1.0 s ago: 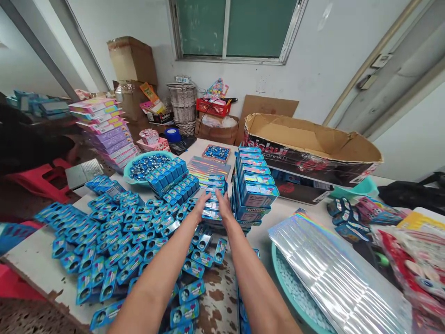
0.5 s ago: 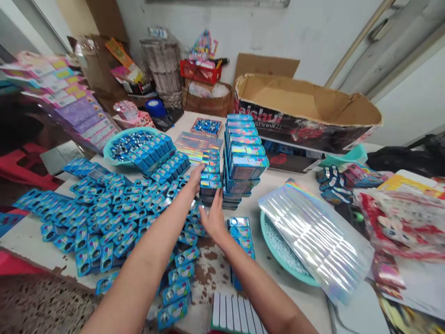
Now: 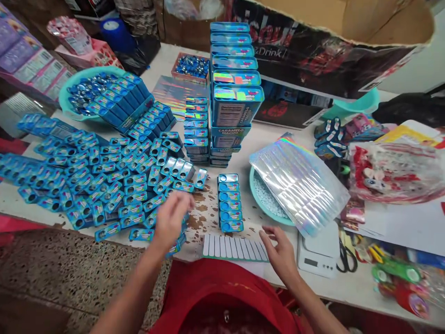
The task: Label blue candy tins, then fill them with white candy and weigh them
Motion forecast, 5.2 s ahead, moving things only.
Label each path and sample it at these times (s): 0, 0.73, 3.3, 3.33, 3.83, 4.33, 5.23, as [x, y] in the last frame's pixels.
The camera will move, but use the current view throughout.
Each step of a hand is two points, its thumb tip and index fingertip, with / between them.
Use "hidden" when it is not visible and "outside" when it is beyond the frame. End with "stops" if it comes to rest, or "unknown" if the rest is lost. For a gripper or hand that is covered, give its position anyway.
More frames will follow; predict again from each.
small peeled label backing sheet: [235, 248] [210, 332] hidden hidden hidden hidden hidden
stack of holographic label sheets: [299, 184] [299, 184] [299, 184] [299, 184] [297, 180] [301, 169] [304, 172]
left hand: [190, 195]/[193, 197] [175, 279]/[185, 294] [155, 203]/[162, 198] [156, 201]/[162, 196] [170, 216]/[176, 211] [201, 223]/[203, 218] [247, 237]/[239, 227]
right hand: [261, 230]/[262, 227] [238, 309]/[234, 300] [265, 215]/[270, 206] [271, 206]/[279, 196] [275, 189]/[270, 188] [284, 176]/[281, 174] [290, 176]/[289, 178]

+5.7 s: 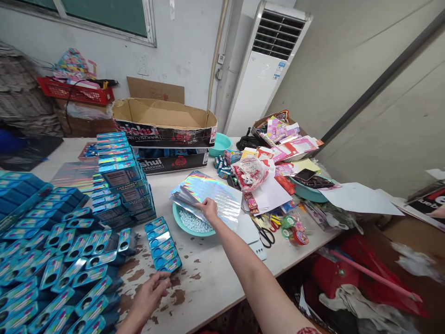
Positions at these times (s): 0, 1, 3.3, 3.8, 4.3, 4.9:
white backing sheet with handwriting: [271, 194] [271, 194] [286, 178] [298, 177] [290, 174] hidden
right hand: [197, 202]/[202, 207] [197, 204]/[200, 206] [306, 177]/[303, 178] [326, 180]/[322, 182] [311, 198]/[305, 200] [234, 231]/[224, 224]

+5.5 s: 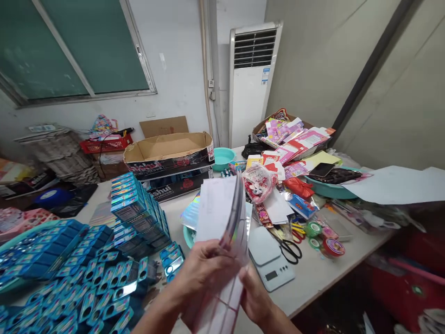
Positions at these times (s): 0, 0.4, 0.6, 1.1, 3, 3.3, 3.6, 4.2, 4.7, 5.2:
white backing sheet with handwriting: hidden hidden hidden hidden hidden hidden outside outside outside [193, 306]
plain white backing sheet: [216, 213] [189, 274] outside outside hidden hidden hidden hidden hidden hidden
half-peeled holographic label sheet: [226, 274] [227, 326] outside outside hidden hidden outside outside outside outside
left hand: [233, 261]/[228, 264] [216, 319]/[222, 326] outside outside unknown
right hand: [244, 266]/[221, 237] [250, 297]/[227, 291] outside outside unknown

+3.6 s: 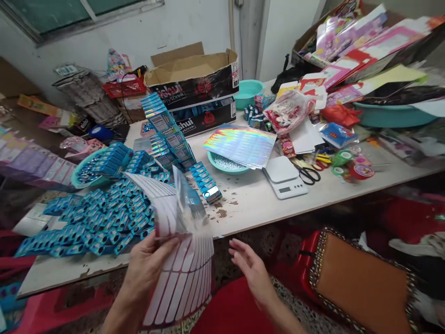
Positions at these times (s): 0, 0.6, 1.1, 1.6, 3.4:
white backing sheet with handwriting: [153, 195] [238, 227] [190, 195] [219, 184] [373, 130]
half-peeled holographic label sheet: [186, 246] [186, 273] [244, 217] [249, 225] [236, 210]
left hand: [181, 240]/[179, 236] [259, 277]/[266, 277] [178, 195]/[176, 192] [223, 216]/[232, 208] unknown
right hand: [239, 254]/[234, 242] [278, 239]/[252, 227] [272, 216]/[255, 213] [259, 213]/[274, 209] [403, 141]/[402, 135]

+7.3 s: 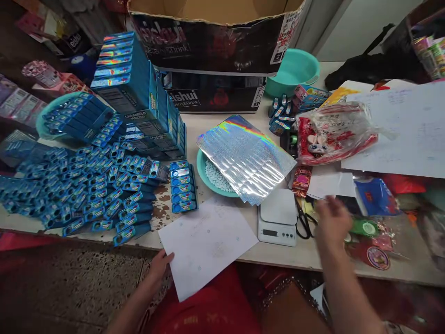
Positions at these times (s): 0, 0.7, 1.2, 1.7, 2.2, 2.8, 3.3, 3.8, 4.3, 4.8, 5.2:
half-peeled holographic label sheet: [207, 243] [195, 275] [165, 287] [161, 283] [162, 297] [171, 313] [175, 314] [176, 313] [169, 326] outside outside
left hand: [176, 254]/[174, 247] [171, 292]/[172, 263] [123, 311]/[141, 288] [116, 314]/[132, 292] [109, 311]/[132, 286] [117, 315]/[130, 301] [125, 310]/[139, 295] [121, 311]/[141, 263] [128, 305]/[138, 279] [130, 313]/[141, 292] outside/[130, 332]
right hand: [318, 201]/[322, 197] [214, 283]/[221, 272] [208, 292]/[214, 266] [193, 317]/[202, 293] [194, 318]/[206, 295] outside/[213, 317] outside/[217, 328] outside/[216, 324] outside/[231, 329] outside outside

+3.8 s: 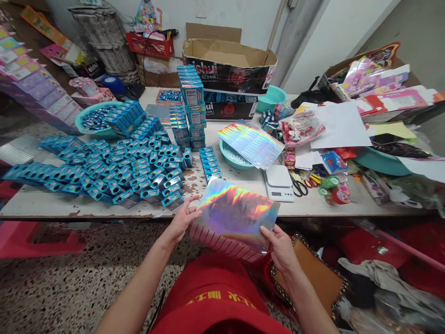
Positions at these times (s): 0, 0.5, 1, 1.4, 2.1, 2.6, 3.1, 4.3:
half-peeled holographic label sheet: [234, 218] [230, 228] [225, 223] [238, 236] [248, 244] [231, 235] [226, 221] [216, 198]
left hand: [203, 210]/[201, 196] [203, 213]/[202, 205] [210, 209]/[212, 202] [225, 203]/[225, 197] [258, 251]/[256, 200] [238, 220]/[237, 224] [205, 214]/[204, 219] [231, 185]/[230, 191]
right hand: [262, 227]/[260, 220] [261, 226]/[270, 220] [263, 224]/[283, 212] [240, 228]/[240, 230] [282, 250]/[267, 234] [260, 227]/[269, 202] [251, 210]/[249, 212] [236, 190]/[231, 183]

